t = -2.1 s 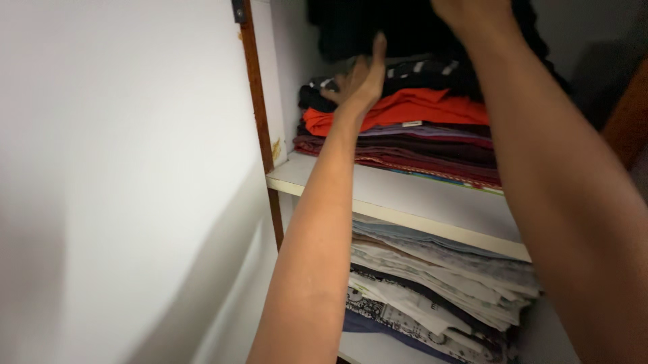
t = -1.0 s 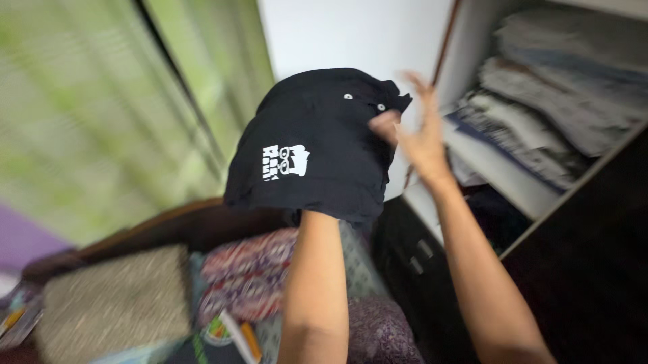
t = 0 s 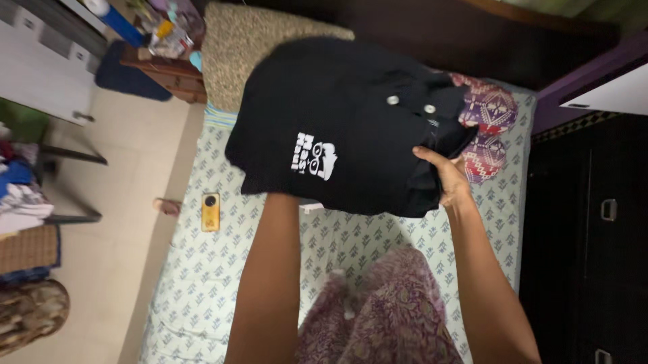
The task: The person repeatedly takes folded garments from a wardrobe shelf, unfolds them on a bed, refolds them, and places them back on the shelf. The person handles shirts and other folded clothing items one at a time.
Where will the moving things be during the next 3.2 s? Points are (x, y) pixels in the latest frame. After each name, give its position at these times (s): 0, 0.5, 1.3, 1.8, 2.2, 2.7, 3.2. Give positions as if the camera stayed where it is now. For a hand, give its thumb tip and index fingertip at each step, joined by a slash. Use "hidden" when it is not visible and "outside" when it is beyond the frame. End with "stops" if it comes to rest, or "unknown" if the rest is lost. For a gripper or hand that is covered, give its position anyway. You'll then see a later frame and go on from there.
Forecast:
black polo shirt with white logo: (342, 129) (333, 176) (340, 176) stops
left hand: (264, 129)/(285, 107) (275, 187)/(287, 180) (349, 181)/(334, 160) (344, 176)/(332, 155) (356, 117)/(346, 94) unknown
right hand: (416, 149)/(423, 144) (371, 172)/(379, 162) (342, 190)/(346, 162) (343, 183)/(348, 157) (355, 124)/(360, 95) unknown

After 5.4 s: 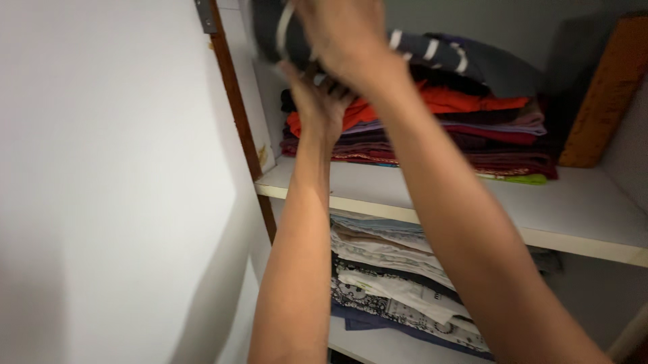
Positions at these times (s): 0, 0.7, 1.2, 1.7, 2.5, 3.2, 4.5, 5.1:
grey striped polo shirt with purple collar: (415, 53) (419, 76) outside hidden hidden hidden hidden hidden
left hand: (301, 68)/(320, 64) (180, 136)/(255, 44) outside unknown

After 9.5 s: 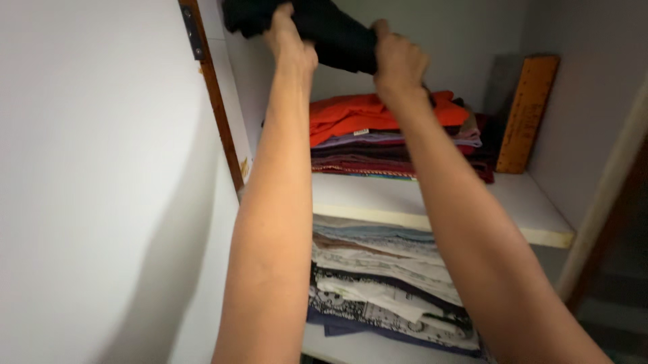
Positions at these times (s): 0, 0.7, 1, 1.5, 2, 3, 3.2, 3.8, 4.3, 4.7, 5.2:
black T-shirt with blue logo: (334, 35) (281, 360) hidden hidden hidden hidden hidden hidden hidden hidden hidden
left hand: (289, 7)/(283, 12) (98, 257)/(80, 243) unknown
right hand: (384, 61)/(381, 30) (409, 221)/(386, 197) outside unknown

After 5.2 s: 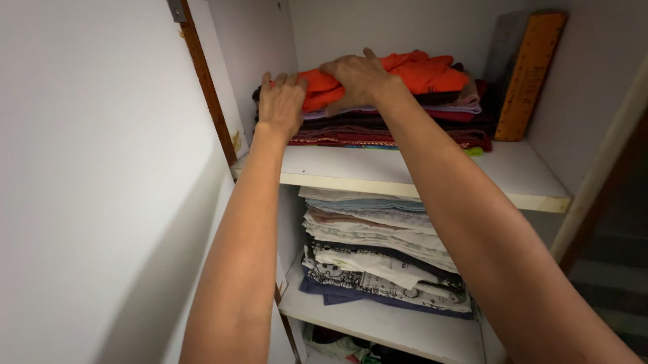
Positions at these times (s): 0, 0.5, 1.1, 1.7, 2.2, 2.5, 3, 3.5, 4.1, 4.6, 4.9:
orange polo shirt: (380, 81) (384, 75) (382, 64) (366, 57) (366, 37) (353, 205) outside hidden hidden hidden hidden
left hand: (291, 108)/(298, 85) (294, 56)/(302, 42) (286, 41)/(294, 65) (292, 15)/(309, 19) outside (182, 193)/(213, 176) unknown
right hand: (331, 118)/(323, 67) (321, 116)/(332, 62) (339, 40)/(347, 25) (337, 28)/(344, 6) (366, 70)/(342, 64) (410, 159)/(374, 145) outside unknown

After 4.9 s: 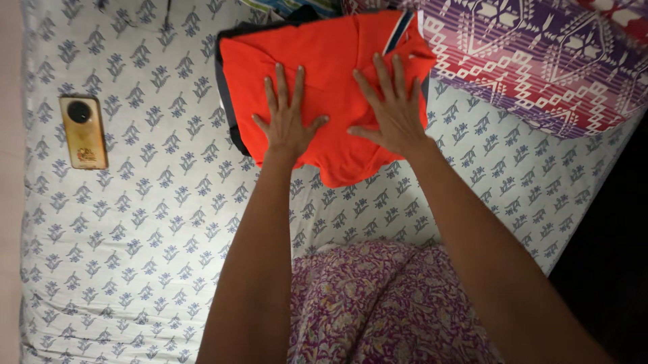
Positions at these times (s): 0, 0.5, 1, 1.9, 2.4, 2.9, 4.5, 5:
left hand: (327, 120)/(302, 68) (319, 112)/(301, 56) (536, 71)/outside unknown
right hand: (352, 131)/(363, 74) (348, 121)/(356, 65) (632, 94)/outside unknown

